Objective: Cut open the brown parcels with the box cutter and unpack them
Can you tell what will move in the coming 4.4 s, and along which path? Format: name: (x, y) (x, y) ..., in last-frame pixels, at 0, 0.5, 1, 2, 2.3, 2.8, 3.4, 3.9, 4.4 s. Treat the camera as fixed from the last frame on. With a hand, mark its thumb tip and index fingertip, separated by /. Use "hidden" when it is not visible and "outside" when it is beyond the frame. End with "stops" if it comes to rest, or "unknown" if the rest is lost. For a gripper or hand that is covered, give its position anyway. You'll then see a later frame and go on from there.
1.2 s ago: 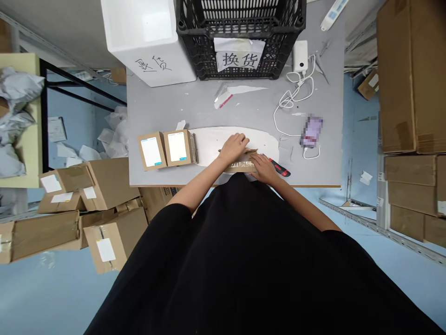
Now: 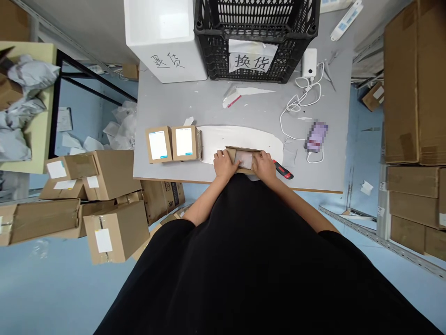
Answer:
brown cardboard parcel with white label: (244, 160) (242, 159) (244, 161) (245, 161) (243, 163) (245, 167) (238, 162) (227, 160) (224, 158)
white foam wrapping sheet: (244, 159) (244, 159) (244, 159) (244, 160) (243, 160) (242, 165) (260, 146) (264, 143) (255, 152)
small orange printed product pack: hidden hidden hidden hidden hidden hidden (257, 153) (263, 141) (254, 150)
left hand: (239, 161)/(229, 155) (228, 156)/(227, 154) (219, 155)/(218, 152) (240, 165)/(240, 154) (237, 159)/(238, 158) (241, 171)/(241, 161) (235, 179)/(233, 162) (210, 172)/(214, 172) (217, 174)/(217, 169)
right hand: (254, 163)/(253, 156) (251, 160)/(257, 151) (269, 160)/(268, 154) (250, 163)/(249, 155) (247, 166)/(250, 155) (249, 166)/(246, 162) (268, 156)/(269, 150) (267, 149)/(269, 148) (259, 159)/(260, 155)

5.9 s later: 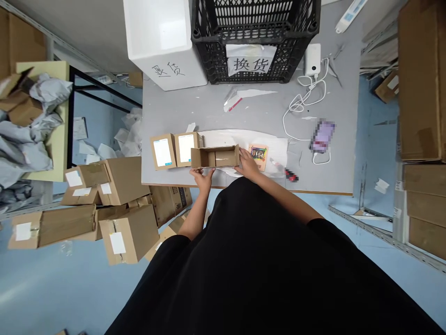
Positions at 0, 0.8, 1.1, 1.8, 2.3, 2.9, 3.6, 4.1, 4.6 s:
brown cardboard parcel with white label: (216, 157) (216, 108) stops
white foam wrapping sheet: (261, 155) (261, 155) (261, 155) (241, 155) (234, 157) (237, 158) (226, 157) stops
small orange printed product pack: (258, 156) (258, 156) (256, 156) (257, 157) (263, 156) (273, 143) (252, 167) (243, 163) (245, 163)
left hand: (214, 168)/(198, 166) (207, 112)/(201, 115) unknown
right hand: (232, 167)/(234, 151) (247, 127)/(246, 123) (264, 162)/(267, 159) (258, 163)/(263, 161) (265, 162)/(269, 158) (272, 150)/(277, 147) (256, 168)/(255, 163) (254, 170)/(255, 167) (250, 170)/(251, 170)

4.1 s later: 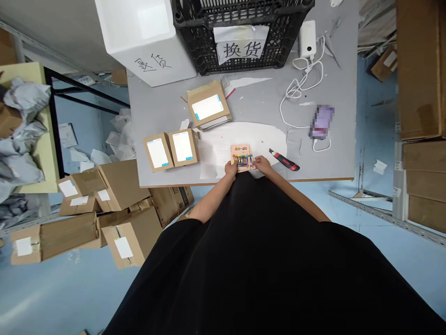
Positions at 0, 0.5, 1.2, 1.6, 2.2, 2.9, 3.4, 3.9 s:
left hand: (237, 160)/(237, 162) (238, 164)/(238, 164) (239, 160)/(238, 158) (241, 160)/(239, 159) (248, 168)/(248, 162) (240, 165)/(241, 161) (244, 165)/(241, 160) (250, 164)/(248, 160)
right hand: (253, 163)/(254, 160) (250, 164)/(250, 163) (253, 159)/(253, 158) (254, 158)/(254, 157) (249, 156)/(248, 155) (256, 162)/(257, 157) (255, 161)/(257, 158) (246, 155)/(247, 155)

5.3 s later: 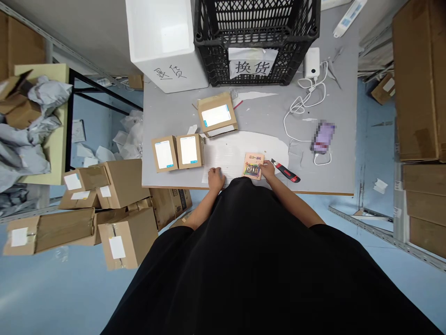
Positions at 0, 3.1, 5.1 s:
brown cardboard parcel with white label: (217, 114) (217, 114) (225, 120)
white foam wrapping sheet: (233, 159) (230, 148) (223, 116)
left hand: (223, 176)/(220, 169) (220, 170)/(211, 162) (217, 121)/(212, 123)
right hand: (260, 166)/(261, 165) (255, 164)/(260, 161) (234, 119)/(239, 113)

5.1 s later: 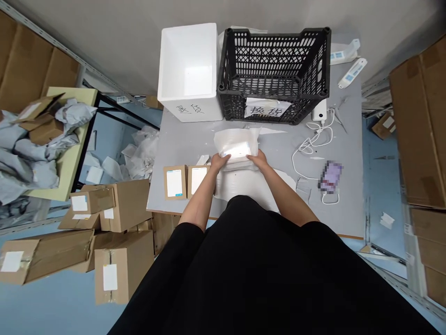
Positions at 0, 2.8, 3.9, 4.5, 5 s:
brown cardboard parcel with white label: (198, 180) (202, 182) (252, 200) (255, 196) (256, 195)
left hand: (230, 156)/(225, 156) (211, 196)/(195, 187) (244, 200)/(237, 186) (246, 211)/(242, 183) (248, 211)/(240, 181)

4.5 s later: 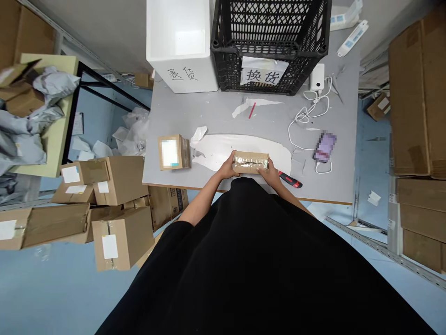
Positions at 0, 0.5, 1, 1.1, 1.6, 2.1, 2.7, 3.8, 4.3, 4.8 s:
left hand: (241, 176)/(238, 150) (243, 175)/(236, 148) (241, 162)/(238, 157) (239, 158)/(238, 159) (233, 174)/(235, 165) (234, 166)/(236, 167) (235, 173)/(234, 165) (235, 164)/(235, 162) (235, 164)/(236, 162) (252, 168)/(245, 160)
right hand: (256, 169)/(266, 156) (255, 173)/(268, 153) (262, 166)/(266, 163) (260, 166)/(263, 163) (265, 176)/(263, 169) (267, 168)/(264, 170) (262, 175)/(262, 165) (265, 168)/(263, 166) (263, 168)/(264, 167) (260, 165)/(264, 167)

